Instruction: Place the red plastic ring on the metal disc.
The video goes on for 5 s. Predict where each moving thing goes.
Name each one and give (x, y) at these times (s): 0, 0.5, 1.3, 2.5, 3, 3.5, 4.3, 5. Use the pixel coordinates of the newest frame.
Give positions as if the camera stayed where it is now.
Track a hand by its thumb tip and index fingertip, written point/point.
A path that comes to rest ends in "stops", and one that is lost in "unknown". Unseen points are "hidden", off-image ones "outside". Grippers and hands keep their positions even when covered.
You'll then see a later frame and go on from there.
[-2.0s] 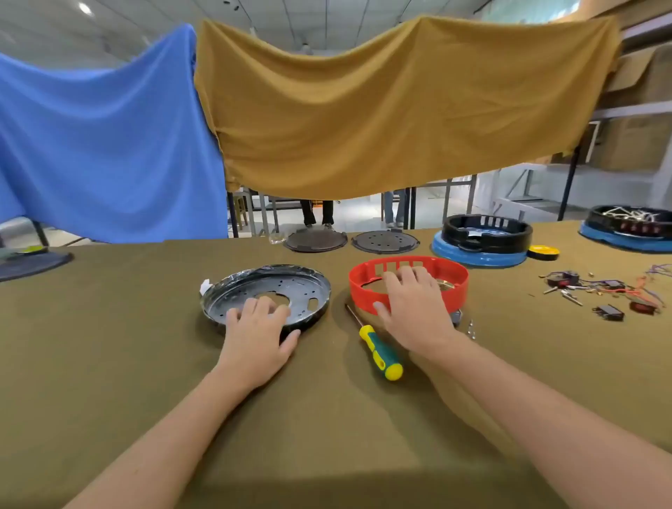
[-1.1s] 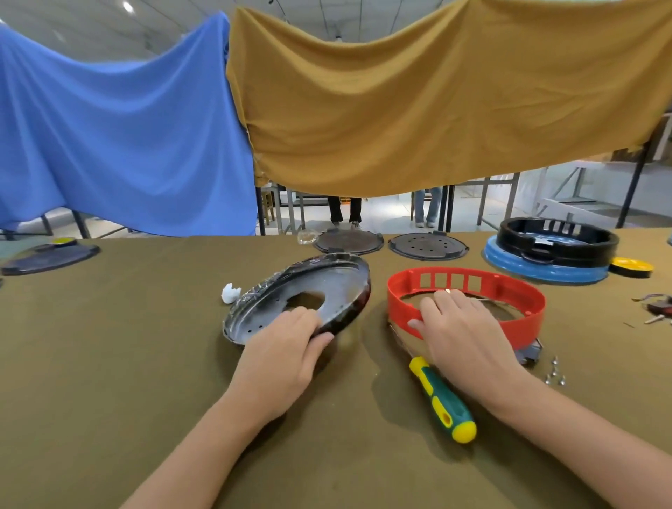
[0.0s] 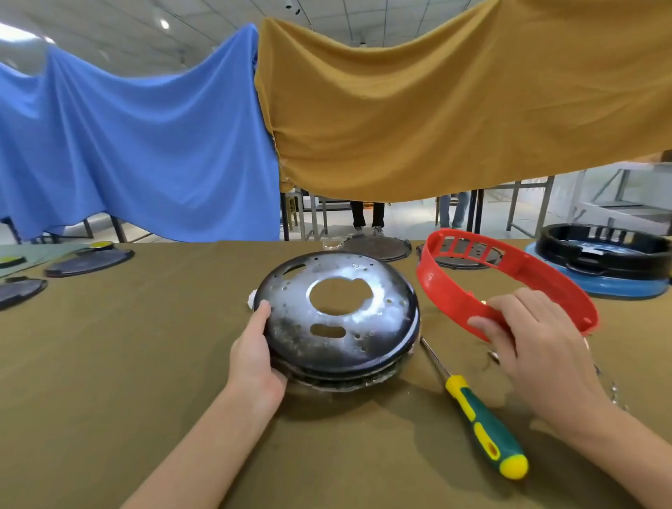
round metal disc with holes: (336, 317) (357, 333) (368, 349) stops
red plastic ring: (506, 285) (469, 263) (430, 272) (377, 262) (382, 313) (373, 311) (365, 327) (368, 324)
left hand: (278, 299)/(288, 305) (298, 314)/(310, 330) (345, 298)/(362, 318) (291, 283)/(301, 278) (302, 287)/(286, 341) (302, 302)/(307, 336) (296, 315)/(300, 327) (302, 314)/(304, 325)
right hand: (474, 312)/(494, 314) (503, 298)/(502, 301) (526, 291)/(499, 295) (463, 320)/(468, 261) (467, 308)/(445, 300) (452, 323)/(444, 294) (440, 332)/(430, 318) (443, 324)/(433, 302)

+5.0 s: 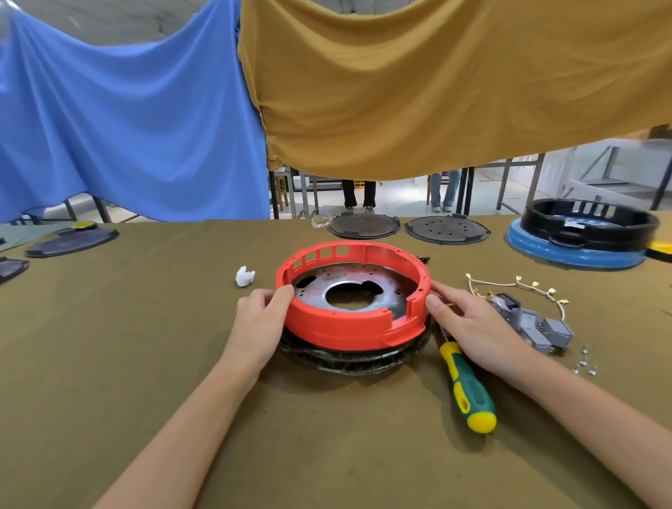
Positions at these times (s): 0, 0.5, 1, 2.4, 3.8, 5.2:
round metal disc with holes: (354, 315) (354, 315) (354, 315) (351, 278) (341, 272) (358, 297)
red plastic ring: (354, 295) (354, 295) (353, 296) (352, 268) (341, 315) (351, 347)
left hand: (289, 287)/(291, 298) (290, 276)/(278, 254) (294, 280)/(285, 258) (293, 271)/(295, 246) (281, 311)/(258, 244) (263, 291)/(279, 279)
right hand: (426, 294)/(417, 274) (421, 289)/(423, 251) (418, 294)/(419, 258) (434, 257)/(409, 270) (410, 313)/(415, 266) (459, 275)/(431, 274)

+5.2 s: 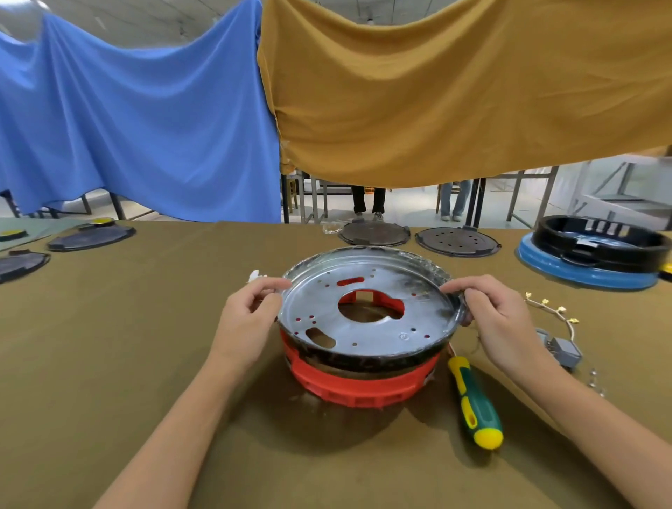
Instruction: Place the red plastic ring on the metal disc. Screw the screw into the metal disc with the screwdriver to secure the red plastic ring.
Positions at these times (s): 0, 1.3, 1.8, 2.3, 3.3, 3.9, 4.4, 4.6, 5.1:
small silver screw: hidden hidden hidden hidden hidden (555, 365) (434, 303) (404, 282) (390, 290)
left hand: (277, 296)/(292, 286) (271, 304)/(278, 273) (279, 298)/(282, 268) (276, 289)/(269, 265) (381, 382)/(380, 340) (384, 381)/(378, 337) (396, 349)/(389, 330) (398, 292)/(399, 290) (383, 293)/(388, 293)
right hand: (469, 290)/(442, 288) (437, 289)/(422, 267) (442, 294)/(415, 274) (441, 290)/(420, 275) (577, 388)/(572, 387) (560, 372)/(556, 361) (439, 310)/(436, 290) (409, 286)/(409, 265) (393, 291)/(397, 273)

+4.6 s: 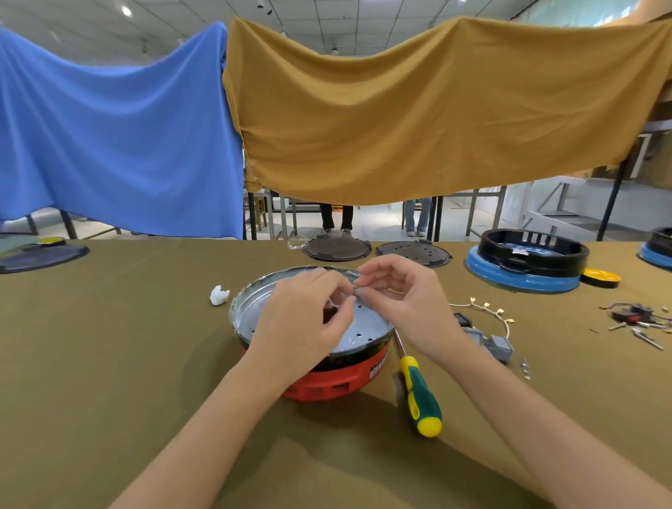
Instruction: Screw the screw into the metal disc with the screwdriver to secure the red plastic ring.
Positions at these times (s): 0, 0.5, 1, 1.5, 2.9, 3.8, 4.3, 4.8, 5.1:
round metal disc with holes: (312, 313) (312, 313) (312, 313) (317, 309) (353, 261) (327, 261) (325, 280) (339, 270) (342, 269)
red plastic ring: (318, 359) (318, 359) (318, 359) (318, 359) (318, 359) (318, 359) (318, 359) (318, 359) (330, 332)
small silver screw: (355, 289) (341, 296) (342, 295) (361, 300) (385, 333) hidden hidden hidden hidden
left hand: (349, 298)/(349, 297) (335, 299)/(339, 299) (333, 294)/(342, 296) (344, 354)/(335, 355) (339, 335)/(345, 351) (335, 317)/(332, 317) (329, 305)/(333, 295) (369, 374)/(345, 362) (348, 365)/(346, 360)
right hand: (359, 293)/(359, 273) (344, 297)/(347, 281) (346, 298)/(338, 287) (369, 304)/(358, 297) (383, 333)/(380, 334) (374, 323)/(360, 311) (366, 315)/(367, 315) (375, 305)/(376, 309) (377, 302)/(377, 306)

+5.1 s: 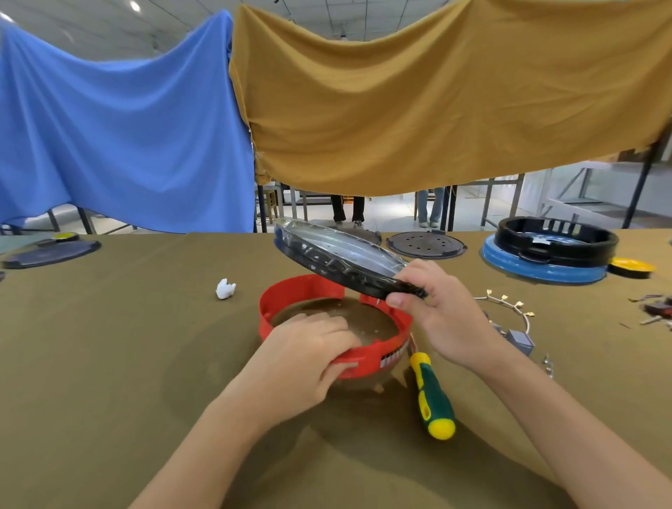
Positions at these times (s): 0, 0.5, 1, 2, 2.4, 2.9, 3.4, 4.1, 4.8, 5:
round metal disc with holes: (349, 260) (342, 279) (338, 288) (335, 297) (343, 288) (350, 296) (338, 294) (342, 294) (340, 297) (337, 300)
red plastic ring: (335, 326) (335, 330) (334, 340) (332, 341) (335, 336) (335, 342) (337, 337) (332, 330) (337, 334) (331, 339)
left hand: (355, 362)/(353, 357) (351, 357)/(346, 343) (351, 372)/(332, 362) (352, 366)/(331, 363) (352, 366)/(327, 363) (354, 365)/(326, 344) (365, 355)/(351, 339) (367, 355)/(352, 347) (347, 355)/(338, 349) (309, 364)/(314, 352)
right hand: (385, 295)/(385, 300) (377, 312)/(375, 316) (375, 319)/(373, 323) (370, 331)/(367, 332) (371, 336)/(370, 337) (366, 336)/(363, 335) (369, 337)/(369, 336) (365, 342)/(364, 340) (379, 343)/(374, 331) (360, 365)/(359, 348)

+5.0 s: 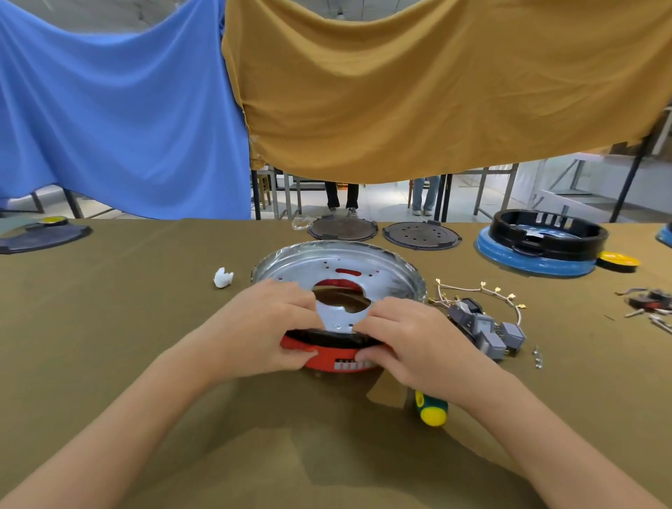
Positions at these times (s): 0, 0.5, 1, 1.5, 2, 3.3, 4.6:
round metal disc with holes: (338, 293) (341, 297) (337, 294) (339, 294) (343, 276) (327, 287) (341, 284)
red plastic ring: (337, 334) (335, 334) (333, 334) (336, 333) (340, 316) (322, 326) (321, 315)
green and yellow screwdriver: (428, 401) (428, 401) (428, 401) (428, 401) (428, 401) (468, 293) (316, 189)
small silver screw: hidden hidden hidden hidden (305, 316) (285, 316) (275, 303)
left hand: (310, 355)/(316, 343) (288, 346)/(293, 322) (295, 357)/(301, 308) (288, 309)/(280, 307) (270, 288)/(282, 280) (258, 278)/(269, 285) (270, 260)/(284, 260)
right hand: (360, 356)/(360, 339) (354, 357)/(345, 337) (356, 350)/(350, 336) (407, 266)/(402, 276) (404, 292)/(409, 278) (462, 299)/(472, 292) (337, 170)/(349, 163)

